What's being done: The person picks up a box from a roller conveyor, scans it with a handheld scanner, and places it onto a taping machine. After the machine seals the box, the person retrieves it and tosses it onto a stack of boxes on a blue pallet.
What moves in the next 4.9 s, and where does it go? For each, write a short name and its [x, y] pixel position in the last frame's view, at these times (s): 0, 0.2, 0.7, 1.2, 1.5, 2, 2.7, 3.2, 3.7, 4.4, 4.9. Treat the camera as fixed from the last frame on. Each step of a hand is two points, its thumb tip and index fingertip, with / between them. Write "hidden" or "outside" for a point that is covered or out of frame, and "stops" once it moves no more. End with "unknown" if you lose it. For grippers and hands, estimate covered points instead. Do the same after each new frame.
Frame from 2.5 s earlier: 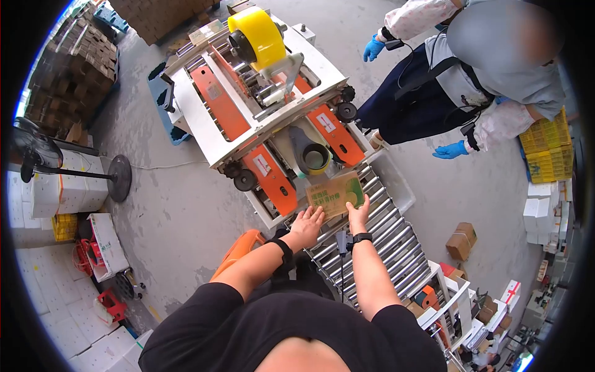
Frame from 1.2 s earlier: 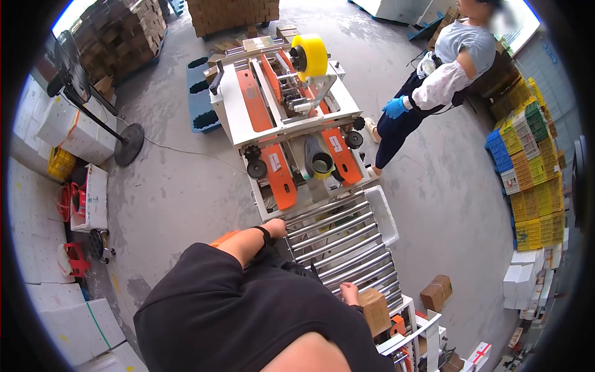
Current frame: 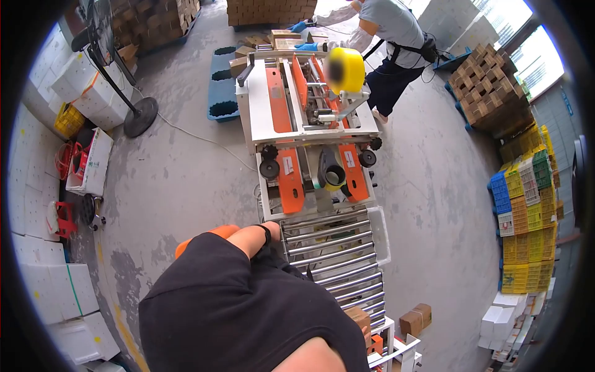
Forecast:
small brown cardboard box with green print: [359, 323] [359, 319] [311, 257] [322, 240] [321, 239] [327, 234] hidden hidden hidden hidden hidden
small brown cardboard box with green print: hidden hidden hidden hidden hidden hidden hidden [366, 348] [362, 332] [329, 254] [340, 245]
left hand: [276, 239]/[273, 236] [275, 239]/[273, 236] [273, 240]/[275, 232] [284, 258]/[303, 249] [278, 259]/[302, 248] [299, 244]/[314, 238] [302, 225]/[311, 215] [269, 241]/[263, 236] [287, 254]/[289, 250] [281, 242]/[284, 237] [304, 252]/[321, 248]
right hand: [340, 337]/[367, 328] [349, 327]/[378, 317] [322, 252]/[325, 237] [311, 269]/[327, 254] [335, 242]/[351, 242] [329, 248]/[334, 255] [335, 214]/[350, 215] [348, 329]/[371, 327] [349, 336]/[376, 324] [321, 252]/[328, 231] [328, 267]/[346, 260]

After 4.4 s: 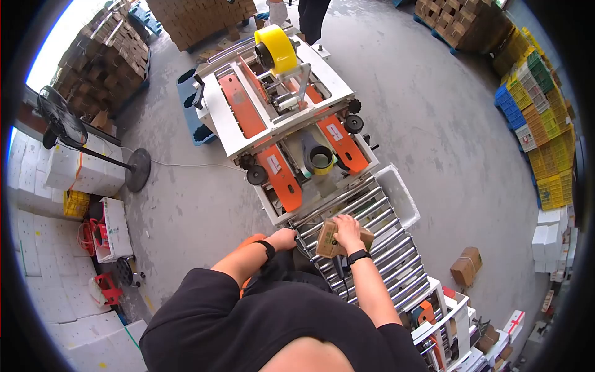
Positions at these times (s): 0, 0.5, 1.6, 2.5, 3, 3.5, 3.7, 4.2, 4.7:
small brown cardboard box with green print: [342, 240] [351, 227] hidden hidden hidden hidden hidden hidden hidden
small brown cardboard box with green print: hidden hidden hidden hidden hidden [409, 322] [405, 314] [367, 265] [341, 221]
left hand: [292, 243]/[295, 236] [316, 246]/[333, 236] [299, 233]/[305, 226] [300, 252]/[304, 244] [297, 252]/[300, 244] [294, 251]/[297, 242] [292, 252]/[295, 243] [285, 246]/[286, 240] [305, 240]/[312, 234]
right hand: [335, 239]/[336, 215] [348, 252]/[364, 239] [351, 226]/[360, 211] [382, 314]/[398, 310] [382, 310]/[398, 305] [384, 310]/[409, 300] [394, 320]/[415, 298] [346, 266]/[357, 239] [362, 237]/[365, 223]

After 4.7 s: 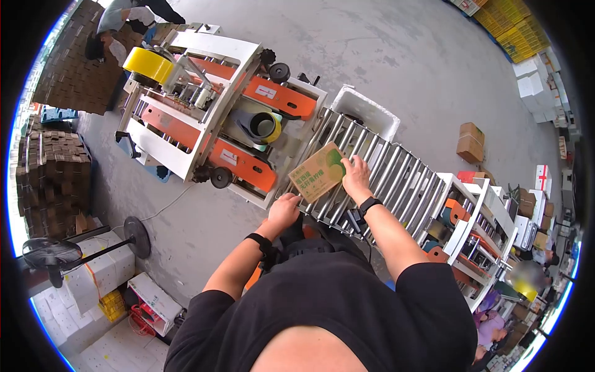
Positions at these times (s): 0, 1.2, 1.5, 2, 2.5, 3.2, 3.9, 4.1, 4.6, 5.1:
small brown cardboard box with green print: [319, 172] [280, 140] hidden hidden hidden hidden hidden hidden hidden hidden
left hand: [297, 210]/[300, 200] [281, 180]/[279, 160] [285, 211]/[285, 206] [283, 213]/[281, 210] [291, 263]/[290, 262] [290, 274]/[288, 269] [232, 251]/[233, 250] [209, 235]/[210, 237] [215, 238]/[217, 237] [211, 228]/[212, 229]
right hand: [349, 175]/[344, 160] [297, 160]/[290, 142] [335, 175]/[336, 159] [396, 224]/[401, 218] [388, 215]/[388, 208] [378, 220]/[377, 213] [318, 201]/[318, 193] [313, 200]/[315, 191] [314, 206]/[317, 198] [314, 215]/[317, 210]

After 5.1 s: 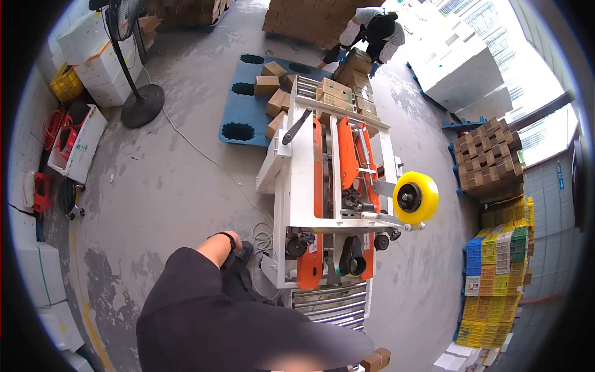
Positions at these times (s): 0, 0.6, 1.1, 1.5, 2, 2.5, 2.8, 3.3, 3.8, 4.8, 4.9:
small brown cardboard box with green print: hidden outside outside outside [332, 347] [334, 321] [335, 322] [339, 294] hidden hidden hidden
small brown cardboard box with green print: hidden hidden hidden hidden outside outside outside outside outside [300, 318] [301, 311]
left hand: [238, 251]/[231, 247] [271, 314]/[264, 311] [271, 316]/[265, 312] [270, 316]/[266, 312] [258, 311]/[254, 306] [302, 327]/[310, 319] [319, 328]/[330, 322] [318, 312]/[330, 299] [277, 301]/[278, 293] [280, 315]/[282, 307] [286, 316]/[287, 306]
right hand: [296, 322]/[298, 319] [296, 365]/[297, 362] [321, 370]/[329, 368] outside [325, 353]/[345, 338] [335, 335]/[347, 330] [333, 333]/[345, 329] [340, 304]/[351, 298] [344, 317]/[357, 312] [320, 339]/[327, 322] [330, 321]/[338, 312]

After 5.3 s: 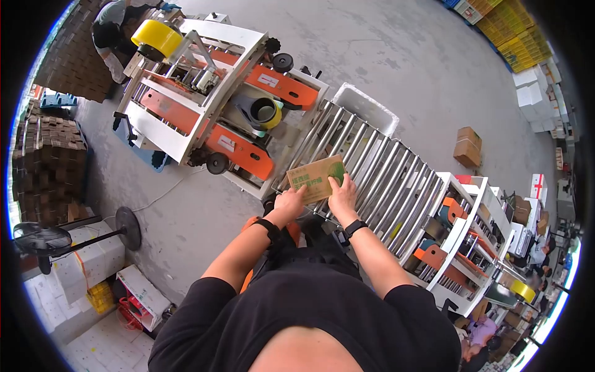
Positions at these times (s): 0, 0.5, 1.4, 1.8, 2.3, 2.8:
left hand: [301, 203]/[304, 187] [300, 194]/[303, 177] [244, 228]/[243, 227] [298, 219]/[298, 212] [280, 228]/[279, 223] [279, 230]/[277, 224]
right hand: [336, 193]/[332, 180] [316, 187]/[329, 169] [368, 210]/[371, 202] [383, 223]/[385, 215] [388, 227]/[391, 221] [382, 218]/[383, 211]

